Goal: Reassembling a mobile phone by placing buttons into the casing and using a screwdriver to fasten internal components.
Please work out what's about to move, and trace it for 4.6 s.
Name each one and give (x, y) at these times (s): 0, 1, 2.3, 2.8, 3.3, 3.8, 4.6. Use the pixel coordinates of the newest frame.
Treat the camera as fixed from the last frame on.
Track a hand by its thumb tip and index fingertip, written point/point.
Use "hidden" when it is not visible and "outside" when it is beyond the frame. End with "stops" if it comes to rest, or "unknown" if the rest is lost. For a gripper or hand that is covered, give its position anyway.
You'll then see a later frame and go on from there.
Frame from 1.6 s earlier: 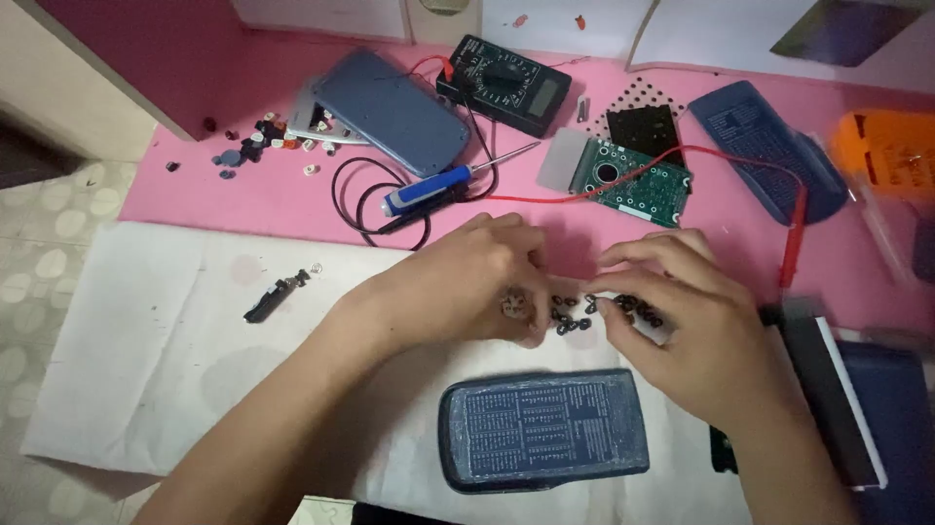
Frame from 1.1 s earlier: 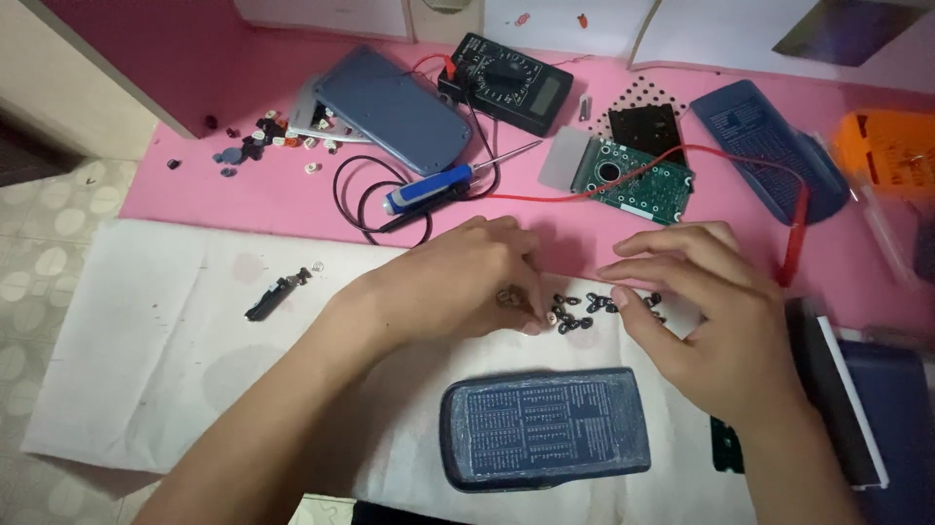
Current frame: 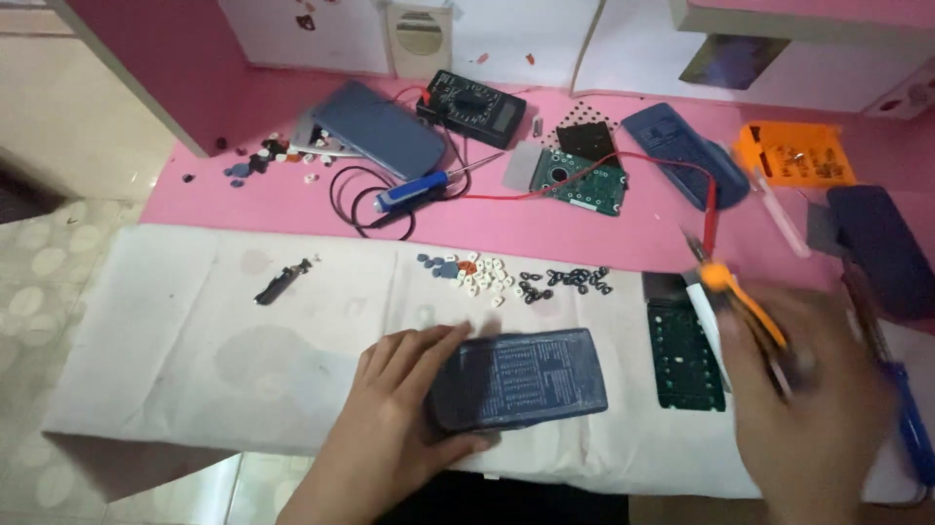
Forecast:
scratched dark blue plastic cover with printed inside: (517, 379) (517, 366) (461, 380) (459, 364) (461, 364) stops
orange and black precision screwdriver: (735, 303) (650, 473) (610, 430) (571, 445) (592, 415) (582, 432) (583, 427)
left hand: (489, 442)/(468, 326) (477, 427)/(449, 338) (417, 394)/(411, 330) (437, 394)/(408, 317) (438, 392)/(410, 316) (443, 384)/(420, 323) (457, 343)/(439, 304)
right hand: (731, 318)/(745, 295) (641, 477)/(651, 444) (582, 439)/(578, 412) (548, 454)/(534, 412) (568, 408)/(570, 387) (556, 427)/(556, 401) (551, 426)/(557, 395)

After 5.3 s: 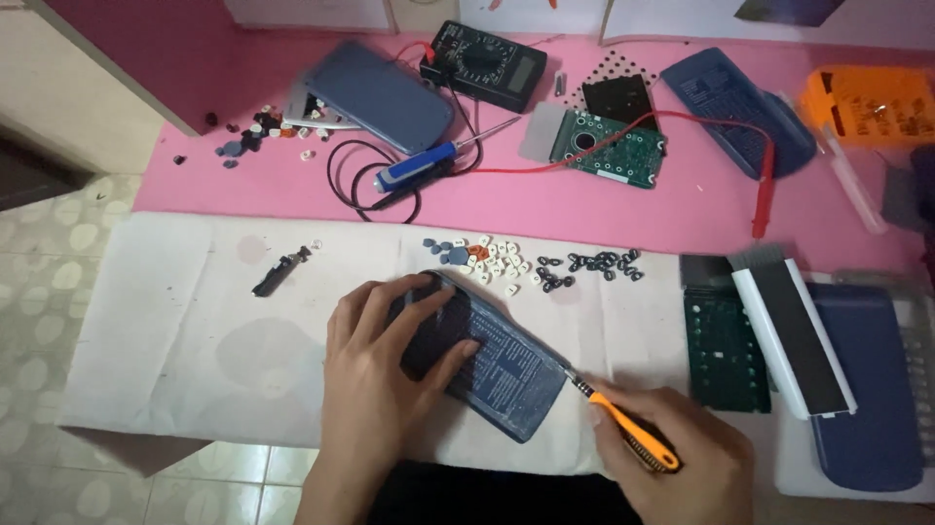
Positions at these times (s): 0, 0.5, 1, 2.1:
scratched dark blue plastic cover with printed inside: (481, 354) (484, 353) (486, 351) (527, 381)
orange and black precision screwdriver: (624, 420) (625, 427) (629, 417) (702, 391)
left hand: (473, 339)/(450, 292) (472, 337)/(449, 291) (475, 338)/(452, 293) (531, 466)/(558, 391)
right hand: (591, 418)/(601, 396) (593, 417)/(594, 405) (602, 411)/(603, 390) (691, 385)/(678, 360)

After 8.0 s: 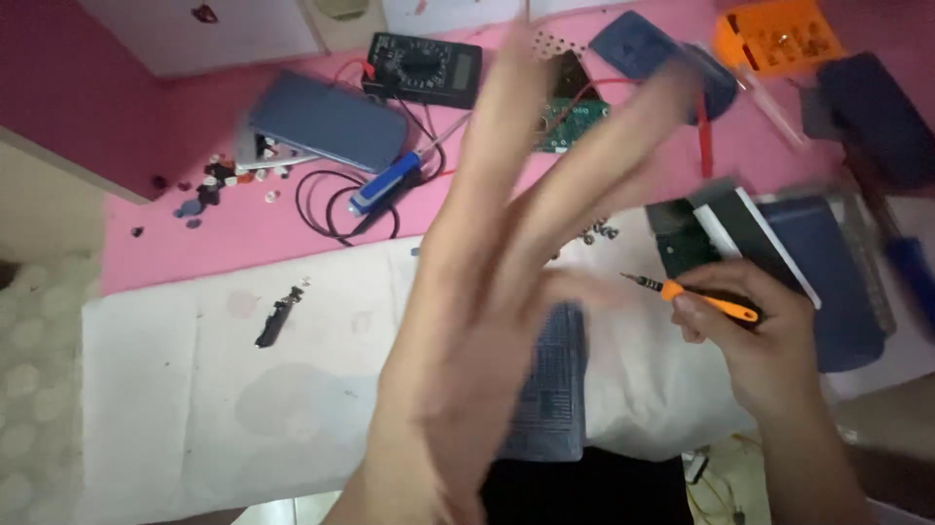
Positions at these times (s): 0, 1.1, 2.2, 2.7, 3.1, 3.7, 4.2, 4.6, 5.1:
scratched dark blue plastic cover with printed inside: (549, 379) (549, 361) (540, 359) stops
orange and black precision screwdriver: (692, 299) (689, 347) (655, 412) (650, 413) (647, 410) (636, 407) (635, 420) stops
right hand: (680, 297)/(684, 279) (671, 357)/(669, 330) (622, 418)/(632, 404) (620, 430)/(628, 416) (617, 406)/(626, 401) (610, 409)/(640, 414) (613, 415)/(630, 415) (609, 413)/(628, 411) (614, 420)/(637, 415)

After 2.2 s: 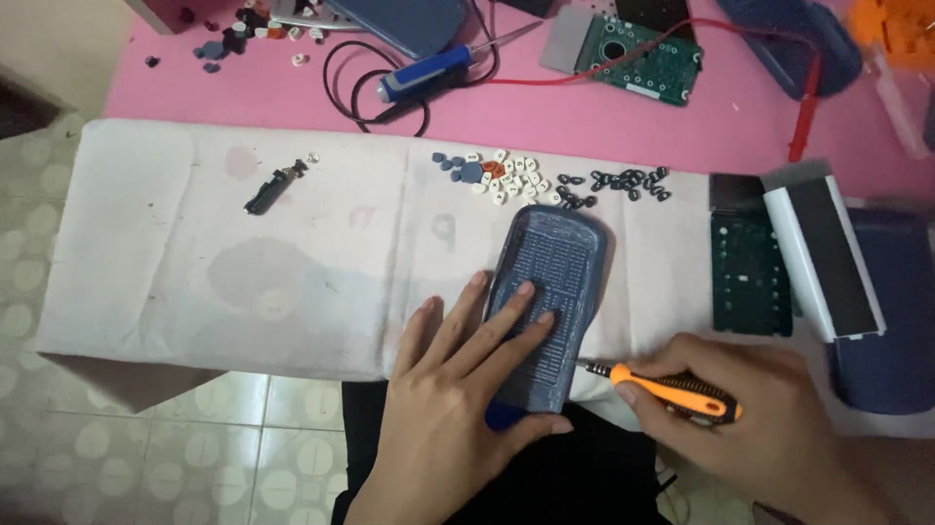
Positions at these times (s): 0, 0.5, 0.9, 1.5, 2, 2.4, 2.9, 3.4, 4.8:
scratched dark blue plastic cover with printed inside: (544, 309) (544, 310) (543, 308) (542, 310) (545, 311) (544, 310) (549, 307) (547, 310) (514, 343)
orange and black precision screwdriver: (660, 391) (655, 391) (653, 385) (641, 377) (636, 391) (635, 389) (631, 389) (636, 366) (827, 388)
left hand: (572, 418)/(549, 314) (576, 414)/(550, 310) (576, 415)/(553, 309) (576, 412)/(554, 311) (579, 414)/(556, 312) (579, 414)/(556, 312) (576, 415)/(555, 313) (576, 414)/(556, 313) (475, 336)/(462, 259)
right hand: (620, 388)/(636, 376) (614, 400)/(628, 387) (619, 372)/(632, 369) (610, 372)/(645, 386) (612, 380)/(632, 385) (609, 376)/(631, 379) (611, 387)/(639, 389) (610, 380)/(630, 378) (830, 375)/(802, 358)

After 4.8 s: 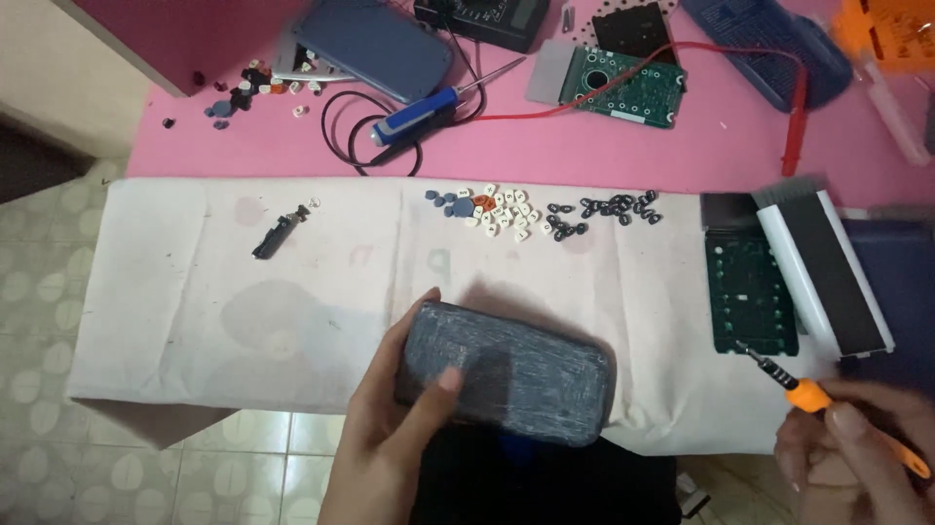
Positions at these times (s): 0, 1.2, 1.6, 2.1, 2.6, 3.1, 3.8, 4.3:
scratched dark blue plastic cover with printed inside: (505, 373) (568, 334) (565, 336) stops
orange and black precision screwdriver: (833, 408) (618, 437) (694, 380) (663, 389) (666, 383) (678, 369) stops
left hand: (454, 373)/(444, 296) (567, 417)/(502, 312) (563, 408)/(499, 314) (568, 410)/(497, 327) (573, 415)/(498, 334) (573, 412)/(499, 329) (574, 414)/(498, 334) (575, 416)/(498, 337)
right hand: (833, 396)/(807, 377) (605, 427)/(622, 401) (646, 387)/(660, 363) (627, 384)/(640, 367) (639, 362)/(650, 352) (637, 358)/(651, 345) (642, 352)/(658, 340) (633, 350)/(649, 343)

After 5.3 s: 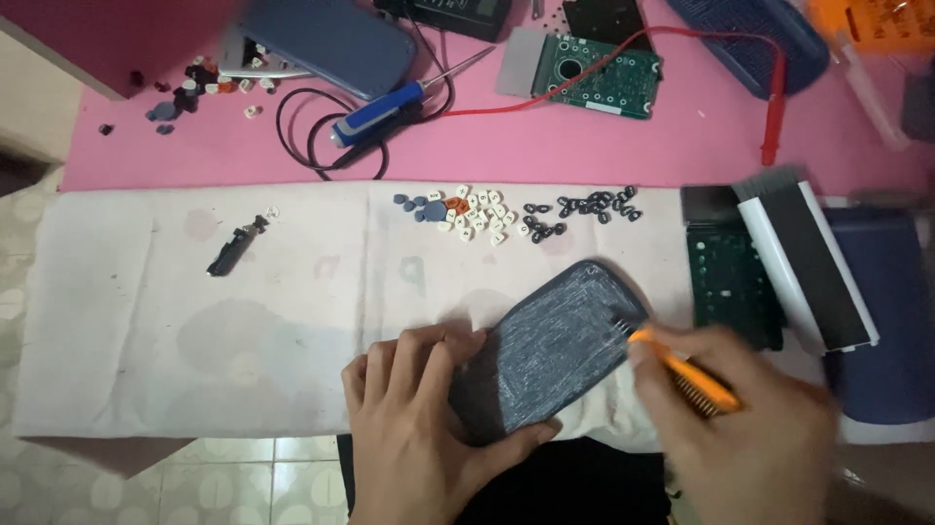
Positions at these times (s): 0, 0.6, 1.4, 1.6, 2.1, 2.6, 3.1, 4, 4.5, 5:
scratched dark blue plastic cover with printed inside: (549, 350) (549, 353) (547, 351) (545, 352) (546, 349) (546, 356) (533, 365) (518, 381) (542, 413) (554, 346)
orange and black precision screwdriver: (672, 362) (658, 369) (672, 343) (671, 345) (669, 337) (735, 312) (759, 366) (711, 343) (718, 339) (742, 317)
left hand: (558, 430)/(475, 348) (557, 429)/(475, 344) (556, 427)/(471, 346) (554, 430)/(472, 345) (557, 430)/(472, 350) (552, 431)/(470, 350) (576, 455)/(457, 354) (458, 443)/(452, 379) (536, 506)/(562, 465) (589, 497)/(607, 402)
right hand: (632, 351)/(640, 340) (627, 351)/(632, 341) (631, 336)/(641, 335) (621, 341)/(639, 344) (627, 329)/(639, 329) (715, 304)/(734, 285) (722, 339)/(756, 353) (663, 318)/(666, 319) (678, 313)/(672, 308) (713, 304)/(713, 287)

